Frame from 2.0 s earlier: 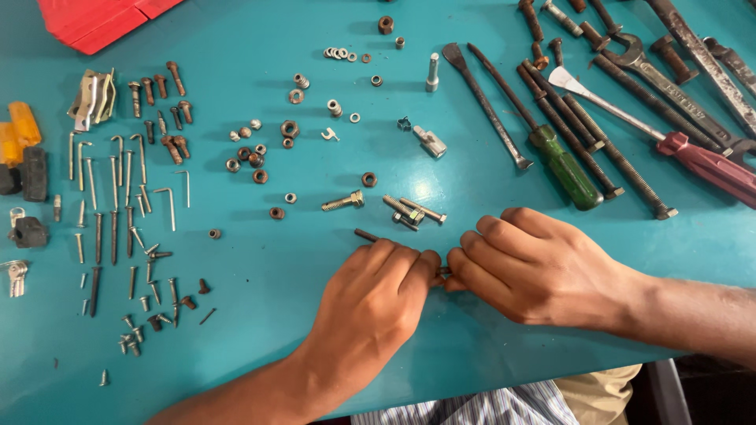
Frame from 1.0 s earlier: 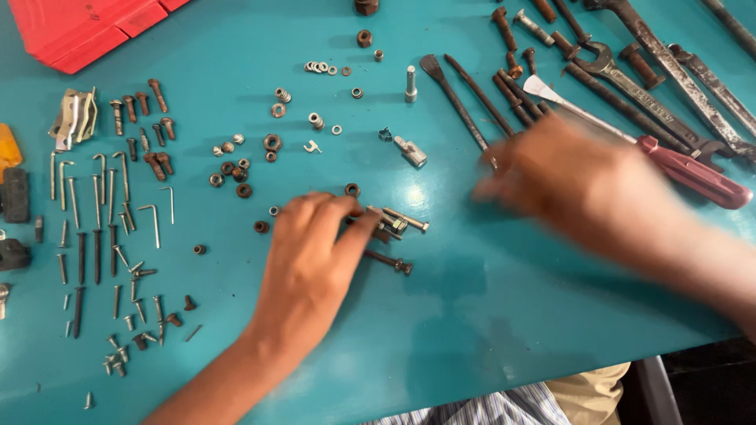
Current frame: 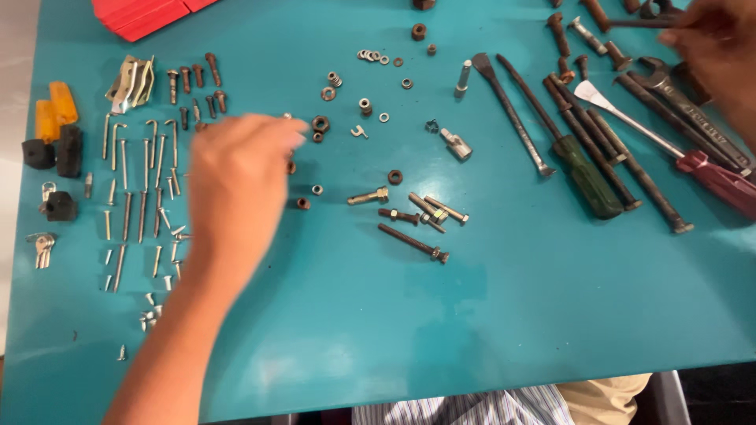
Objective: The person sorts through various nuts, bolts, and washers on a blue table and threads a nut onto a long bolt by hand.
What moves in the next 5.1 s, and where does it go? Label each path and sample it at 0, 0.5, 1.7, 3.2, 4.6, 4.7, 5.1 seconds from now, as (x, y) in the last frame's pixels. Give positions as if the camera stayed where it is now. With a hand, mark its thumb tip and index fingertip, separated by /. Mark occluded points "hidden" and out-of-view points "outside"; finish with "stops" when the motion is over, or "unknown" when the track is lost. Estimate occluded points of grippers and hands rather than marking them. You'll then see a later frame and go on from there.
long dark threaded bolt: (656, 24) (607, 81) (472, 247) (501, 211) (465, 232) stops
silver hex nut: (262, 155) (256, 155) (427, 248) hidden (250, 185) stops
small steel hex nut: (286, 143) (286, 143) (286, 143) (286, 143) (424, 236) stops
left hand: (282, 150)/(298, 135) (262, 163)/(261, 135) (428, 260)/(439, 235) (250, 159)/(270, 130) (415, 243)/(426, 219) stops
right hand: (658, 51)/(661, 50) (618, 120)/(614, 110) (507, 272)/(501, 248) (559, 216)/(554, 196) (528, 259)/(512, 233) (531, 266)/(511, 237) (513, 249)/(507, 219)

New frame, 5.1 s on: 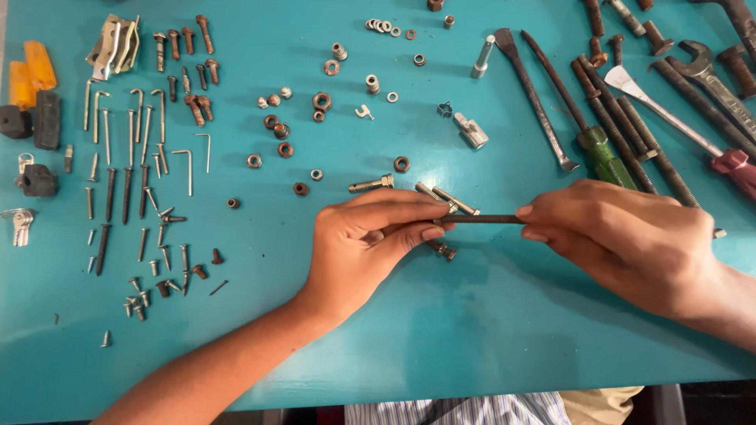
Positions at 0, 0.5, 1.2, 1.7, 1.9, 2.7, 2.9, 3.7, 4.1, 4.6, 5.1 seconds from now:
long dark threaded bolt: (491, 220) (491, 219) (493, 221) (489, 213) (489, 219) (508, 205) (505, 210) (500, 223) (499, 229) (498, 229) (500, 218)
small steel hex nut: (438, 221) (438, 220) (438, 220) (436, 218) (438, 221) (450, 208) (445, 218) (446, 229) (443, 229) (443, 229) (448, 233)
right hand: (538, 244)/(537, 211) (537, 241)/(533, 217) (533, 241)/(539, 212) (538, 238)/(526, 213) (535, 242)/(528, 206) (558, 228)/(567, 210) (553, 226)/(562, 212) (547, 239)/(554, 222) (562, 264)/(546, 241) (550, 266)/(546, 244) (544, 227)/(546, 198)

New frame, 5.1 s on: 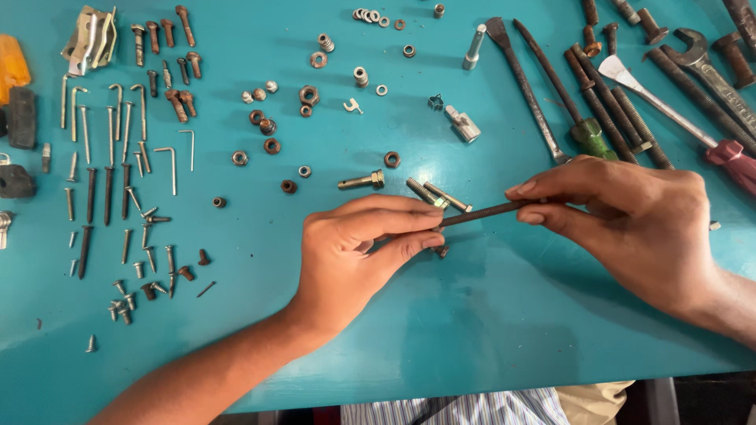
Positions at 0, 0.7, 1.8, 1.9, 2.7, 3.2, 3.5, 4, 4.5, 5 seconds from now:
long dark threaded bolt: (489, 211) (487, 216) (510, 199) (510, 199) (497, 216) (488, 214) (493, 227) (492, 263) (490, 235) (489, 228)
small steel hex nut: (437, 228) (433, 225) (455, 208) (455, 209) (445, 231) (431, 229) (435, 240) (442, 248) (432, 232) (435, 225)
left hand: (429, 238)/(435, 214) (425, 237)/(430, 213) (405, 217)/(437, 230) (411, 224)/(438, 234) (445, 264)/(444, 213) (428, 239)/(434, 209) (433, 249)/(435, 219) (435, 249)/(428, 245) (423, 227)/(447, 203) (425, 228)/(442, 212)
right hand: (533, 219)/(535, 190) (530, 224)/(527, 196) (578, 182)/(570, 169) (578, 183)/(570, 171) (564, 200)/(551, 189) (533, 222)/(521, 195) (528, 234)/(530, 216) (541, 258)/(539, 231) (541, 246)/(531, 224) (525, 240)/(523, 221)

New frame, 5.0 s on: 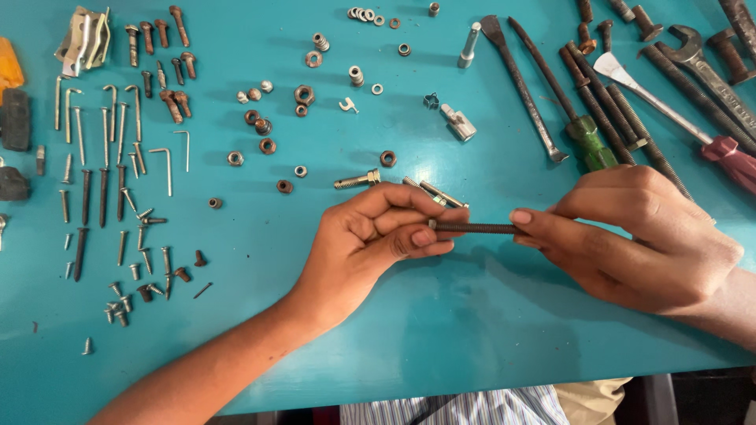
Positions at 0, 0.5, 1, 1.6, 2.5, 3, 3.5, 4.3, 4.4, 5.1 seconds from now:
long dark threaded bolt: (487, 228) (484, 224) (481, 223) (481, 211) (483, 220) (490, 225) (480, 231) (482, 230) (486, 215) (481, 252)
small steel hex nut: (432, 224) (432, 223) (429, 222) (429, 221) (430, 228) hidden hidden hidden (437, 205) hidden
left hand: (423, 228)/(439, 211) (420, 228)/(434, 208) (422, 238)/(431, 206) (421, 232)/(426, 208) (423, 237)/(424, 214) (416, 250)/(441, 231) (416, 241)/(429, 206) (409, 228)/(426, 199) (415, 240)/(430, 211) (433, 255)/(412, 240)
right hand: (523, 239)/(521, 220) (526, 235)/(518, 218) (521, 227)/(515, 215) (517, 226)/(526, 197) (526, 203)/(538, 237) (534, 189)/(546, 240) (499, 248)/(519, 222) (518, 214)/(545, 272) (525, 199)/(557, 261) (509, 257)/(541, 282)

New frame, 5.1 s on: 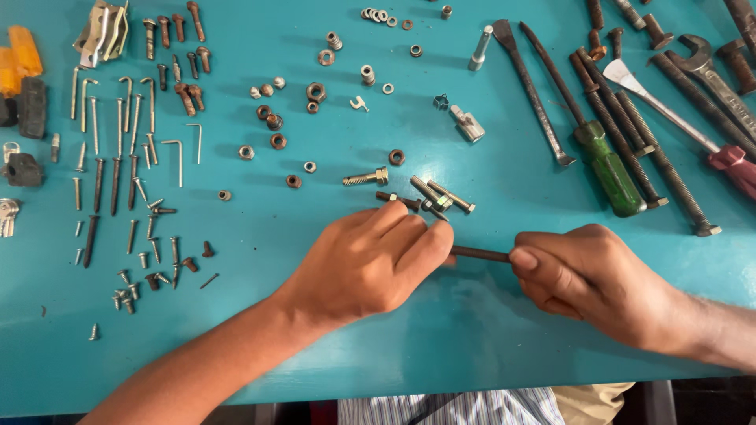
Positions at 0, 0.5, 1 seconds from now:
long dark threaded bolt: (491, 255) (500, 213) (499, 208)
left hand: (445, 255)/(426, 238) (385, 199)/(397, 168) (311, 128)/(319, 114)
right hand: (520, 261)/(551, 286) (527, 236)/(542, 211) (523, 226)/(530, 202)

